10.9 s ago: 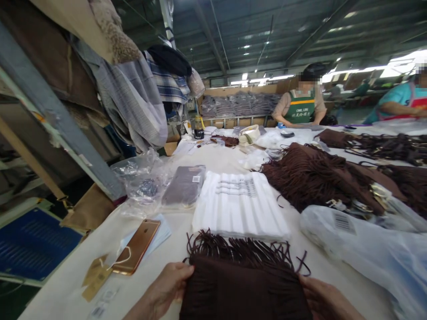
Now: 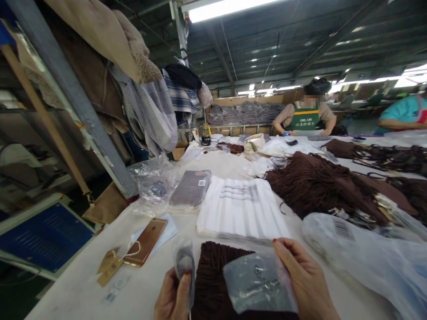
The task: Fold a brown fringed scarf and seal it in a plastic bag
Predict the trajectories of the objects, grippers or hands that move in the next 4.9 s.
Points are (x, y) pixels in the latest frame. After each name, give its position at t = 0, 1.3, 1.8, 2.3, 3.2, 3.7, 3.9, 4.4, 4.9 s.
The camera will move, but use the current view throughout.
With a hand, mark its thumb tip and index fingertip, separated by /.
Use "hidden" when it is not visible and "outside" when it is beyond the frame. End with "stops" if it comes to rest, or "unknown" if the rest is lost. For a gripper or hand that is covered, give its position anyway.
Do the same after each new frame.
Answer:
brown fringed scarf: (230, 286) (261, 269) (254, 264) (249, 259) stops
small grey plastic packet: (257, 283) (256, 270) (252, 270) (248, 271) stops
clear plastic bag with printed text: (240, 207) (240, 207) (240, 207) (240, 207) (241, 202) (241, 202) (242, 202) (245, 203) (249, 205)
right hand: (275, 243)/(272, 249) outside unknown

